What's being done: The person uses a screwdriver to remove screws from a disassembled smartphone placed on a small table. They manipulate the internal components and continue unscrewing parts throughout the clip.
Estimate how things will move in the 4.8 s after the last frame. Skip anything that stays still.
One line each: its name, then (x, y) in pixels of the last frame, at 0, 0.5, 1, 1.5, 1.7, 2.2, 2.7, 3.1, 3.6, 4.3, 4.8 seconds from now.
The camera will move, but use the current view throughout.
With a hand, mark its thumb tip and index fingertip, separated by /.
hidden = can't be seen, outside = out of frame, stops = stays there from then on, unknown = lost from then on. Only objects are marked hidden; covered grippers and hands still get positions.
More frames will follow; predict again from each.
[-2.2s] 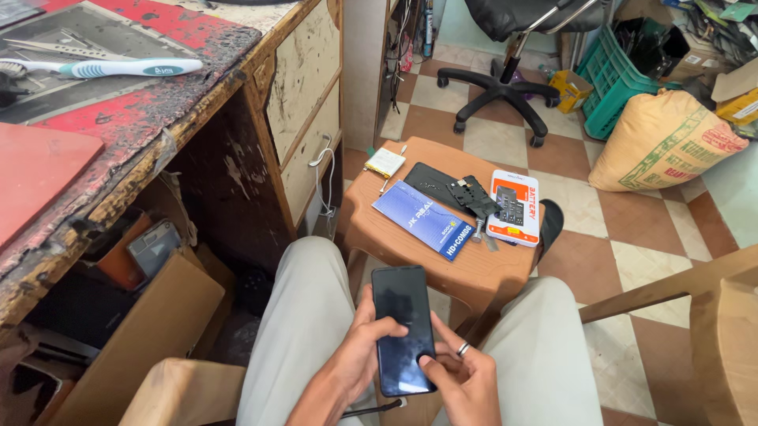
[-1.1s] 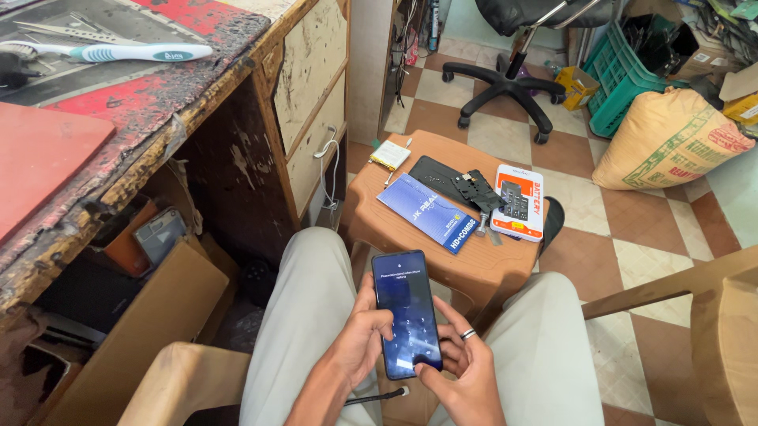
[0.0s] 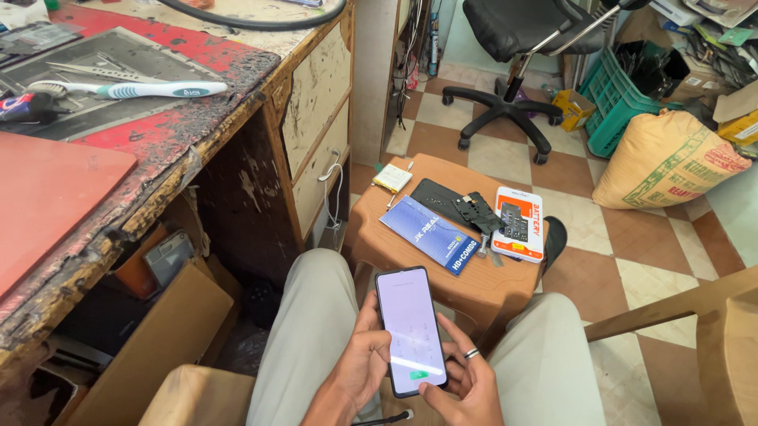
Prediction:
black smartphone with open back: (411, 330) (411, 330) (404, 316) (409, 245) (404, 258) (416, 258) (426, 248) (417, 240) stops
black inner motherboard cover: (477, 212) (477, 212) (477, 212) (477, 212) (477, 212) (450, 197) (465, 189) (386, 177) (381, 181) (386, 187) (387, 187)
left hand: (388, 342)/(395, 285) (387, 346)/(390, 284) (379, 339)/(395, 285) (375, 265)/(351, 235) (382, 280)/(351, 236) (387, 265)/(360, 227) (399, 251)/(375, 217) (382, 238)/(376, 218) (383, 233)/(381, 223) stops
right hand: (423, 387)/(441, 315) (426, 387)/(440, 312) (422, 350)/(435, 323) (433, 268)/(433, 258) (425, 284)/(415, 263) (456, 229)/(470, 210) (471, 219)/(491, 196) (405, 236)/(407, 209) (399, 243)/(399, 219) (407, 248)/(402, 225) (404, 247)/(415, 215)

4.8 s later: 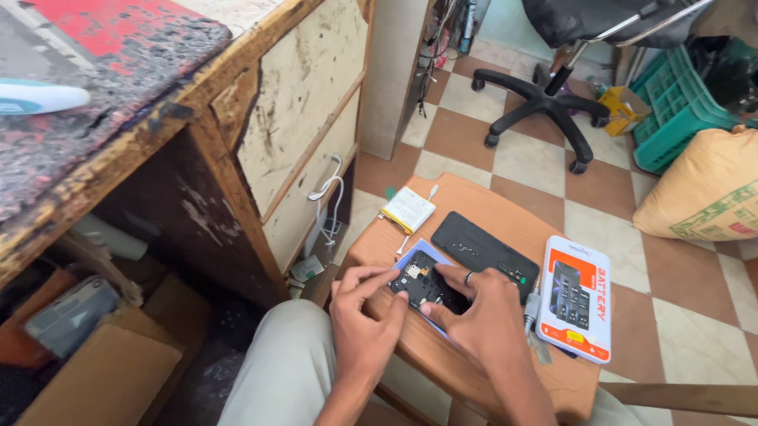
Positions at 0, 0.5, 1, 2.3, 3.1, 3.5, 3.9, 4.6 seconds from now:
black smartphone with open back: (448, 303) (452, 309) (458, 313) (459, 314) (444, 310) (448, 321) (451, 324) (442, 324)
black inner motherboard cover: (423, 280) (429, 284) (437, 284) (392, 268) hidden hidden hidden hidden
small gray precision screwdriver: (532, 306) (532, 306) (529, 328) (431, 260) (407, 260) (403, 255) (414, 256) (409, 256)
left hand: (402, 297)/(397, 272) (407, 298)/(400, 277) (405, 313)/(419, 282) (425, 317)/(415, 283) (429, 320)/(415, 285) (429, 319)/(416, 280) (429, 318)/(415, 280) (435, 330)/(416, 285)
right hand: (424, 311)/(442, 264) (438, 310)/(438, 262) (539, 327)/(519, 310) (425, 268)/(444, 236) (396, 269)/(407, 248) (395, 264)/(390, 241) (409, 267)/(410, 256) (392, 275)/(396, 231)

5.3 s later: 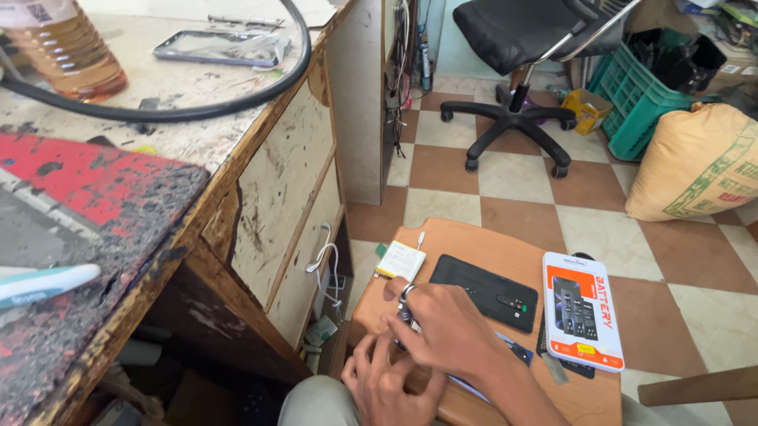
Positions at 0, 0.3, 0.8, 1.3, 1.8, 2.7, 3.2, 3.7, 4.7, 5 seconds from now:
small gray precision screwdriver: (406, 314) (406, 316) (405, 321) (405, 325) (529, 287) (516, 291) (514, 309) (504, 319) stops
left hand: (440, 371)/(419, 344) (428, 364)/(404, 340) (398, 348)/(376, 330) (415, 350)/(388, 328) (420, 361)/(417, 320) (423, 361)/(420, 322) (428, 362)/(429, 322) (441, 367)/(433, 327) stops
right hand: (387, 318)/(391, 294) (404, 329)/(399, 304) (410, 329)/(410, 309) (397, 335)/(397, 308) (519, 290)/(534, 279) (512, 291)/(522, 283) (488, 309)/(518, 308) (482, 323)/(517, 314) stops

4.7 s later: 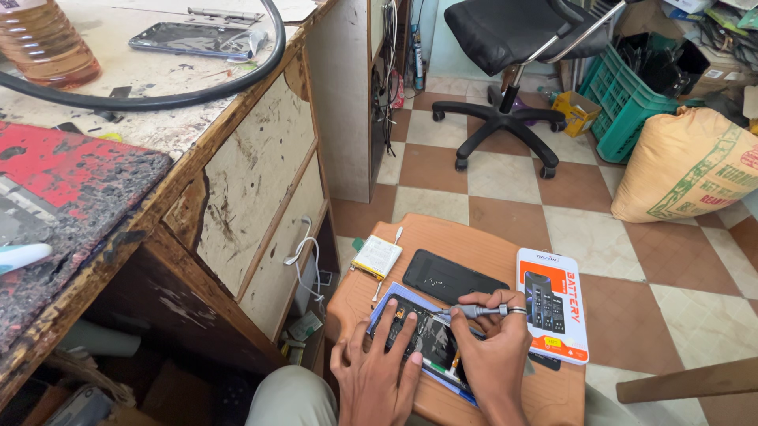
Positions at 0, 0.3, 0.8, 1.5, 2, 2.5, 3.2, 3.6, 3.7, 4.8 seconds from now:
small gray precision screwdriver: (475, 311) (474, 311) (475, 310) (475, 311) (471, 310) (458, 298) (432, 284) stops
right hand: (456, 312)/(487, 304) (454, 312)/(486, 303) (456, 311)/(487, 304) (456, 312)/(486, 305) (453, 313)/(482, 303) (437, 303)/(456, 289) (422, 298)/(412, 259) (422, 293)/(428, 271) (427, 296)/(418, 265) (425, 287)/(419, 265)

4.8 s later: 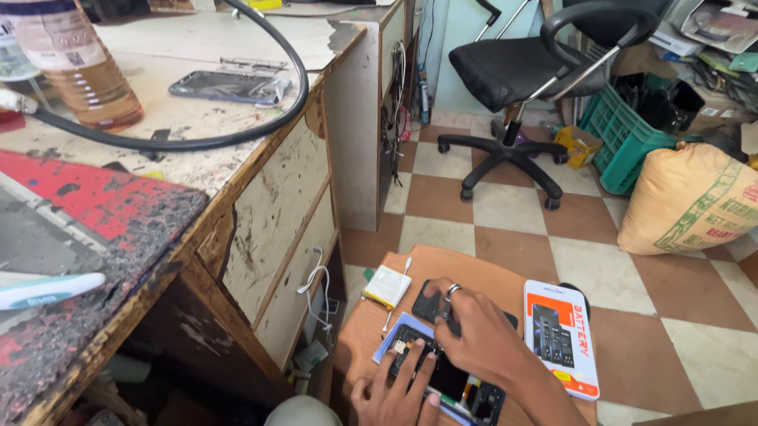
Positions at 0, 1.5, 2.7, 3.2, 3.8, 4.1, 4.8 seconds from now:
black smartphone with open back: (443, 375) (432, 374) outside outside outside outside outside
black inner motherboard cover: (410, 353) (405, 353) outside outside outside outside outside
small gray precision screwdriver: (447, 316) (497, 318) stops
left hand: (432, 392)/(424, 357) (403, 368)/(378, 344) outside outside outside outside outside
right hand: (436, 316)/(429, 294) (402, 362)/(414, 320) outside outside outside outside outside

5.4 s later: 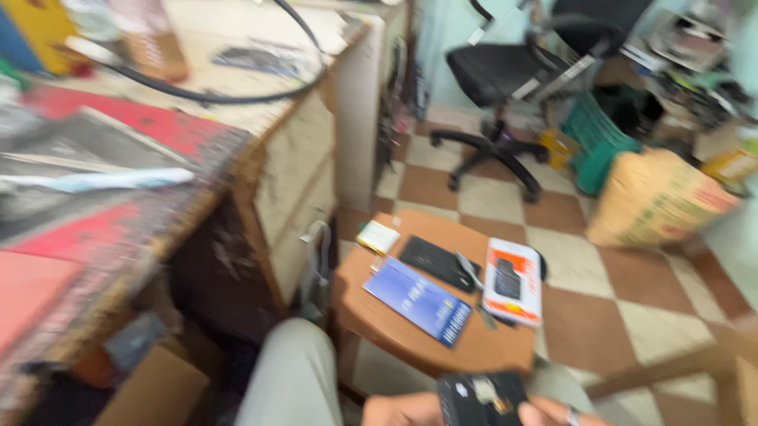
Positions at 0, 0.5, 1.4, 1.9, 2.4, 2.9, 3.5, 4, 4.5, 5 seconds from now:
black smartphone with open back: (483, 405) (449, 361) (410, 310) (416, 331) (427, 330) (427, 318) (420, 309) (420, 310) (422, 313) (424, 317)
black inner motherboard cover: (482, 399) (436, 354) (381, 302) (387, 321) (401, 318) (403, 307) (400, 300) (400, 301) stops
small gray precision screwdriver: (469, 270) (467, 264) (463, 254) (482, 264) (474, 274) (467, 287) (450, 287) (446, 288) (450, 286) (453, 285)
left hand: outside/(466, 391) (409, 352)/(399, 315) (396, 320)/(370, 288) (395, 337)/(362, 305) (406, 338)/(373, 302) (397, 320)/(382, 289) (401, 318)/(400, 298) (402, 322)/(401, 302) (409, 327)/(413, 304) (404, 333)/(411, 306)
right hand: (520, 401)/(512, 397) (540, 330)/(538, 327) (465, 264)/(473, 254) (480, 266)/(480, 263) (470, 274)/(469, 272) (470, 283)/(464, 282) (441, 293)/(462, 268) (437, 295)/(455, 269) (440, 297)/(462, 270) (439, 292)/(464, 266)

